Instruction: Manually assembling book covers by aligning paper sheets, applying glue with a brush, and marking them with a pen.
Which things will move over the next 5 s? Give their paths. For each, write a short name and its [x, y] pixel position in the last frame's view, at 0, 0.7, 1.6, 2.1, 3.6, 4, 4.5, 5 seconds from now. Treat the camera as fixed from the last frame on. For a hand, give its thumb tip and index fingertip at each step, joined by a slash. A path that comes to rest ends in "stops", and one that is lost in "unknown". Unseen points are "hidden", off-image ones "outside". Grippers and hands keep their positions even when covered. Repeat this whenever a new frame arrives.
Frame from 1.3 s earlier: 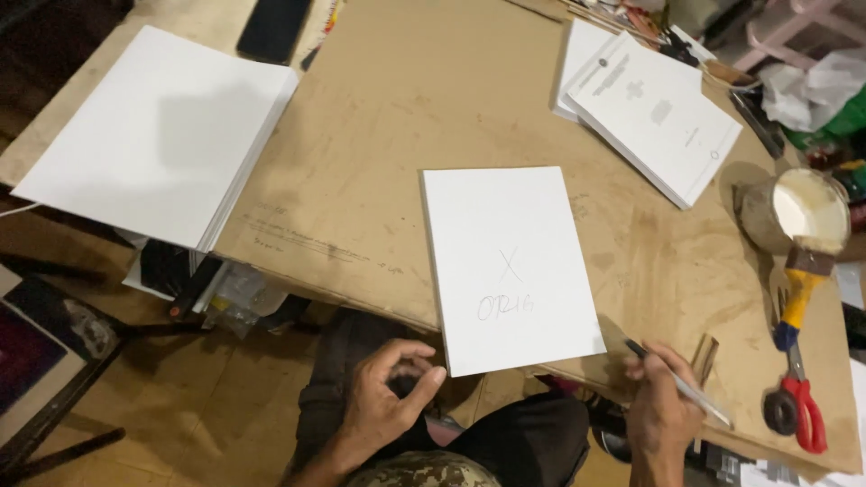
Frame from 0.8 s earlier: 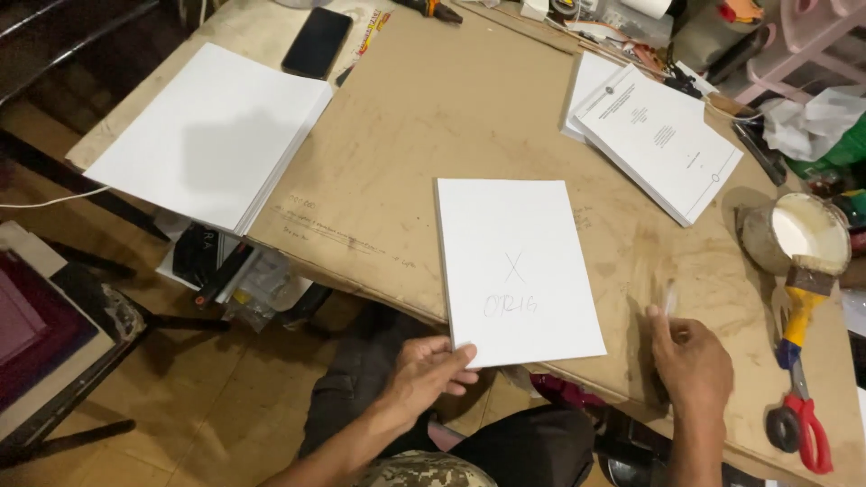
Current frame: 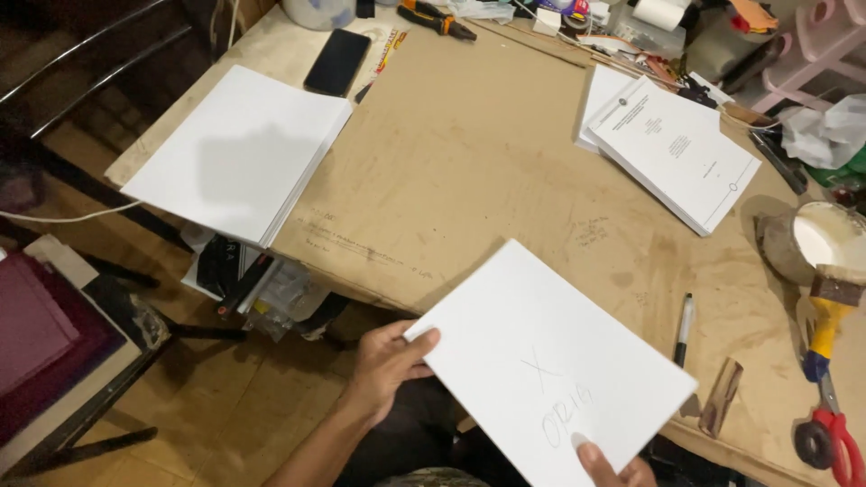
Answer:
white paper stack marked X ORIG: [548, 376] [475, 148] [472, 143] [472, 143] [472, 143] [472, 143] [478, 91] [493, 61]
orange and black pliers: [438, 19] [438, 19] [435, 41] [419, 29] [317, 33] stops
black smartphone: [337, 62] [337, 62] [337, 62] [337, 62] [346, 67] [367, 37] [366, 48] [366, 48]
left hand: [435, 333]/[439, 326] [414, 120]/[404, 98] [423, 52]/[442, 27] [419, 34]/[430, 29] [357, 92]/[317, 74] [394, 109]/[379, 63] [408, 128]/[418, 112] [425, 90]/[421, 87]
right hand: [578, 418]/[568, 400] [494, 219]/[536, 184] [490, 223]/[530, 187] [490, 218]/[528, 185] [490, 215]/[527, 184] [490, 213]/[527, 180] [516, 163]/[531, 147] [529, 130]/[540, 123]

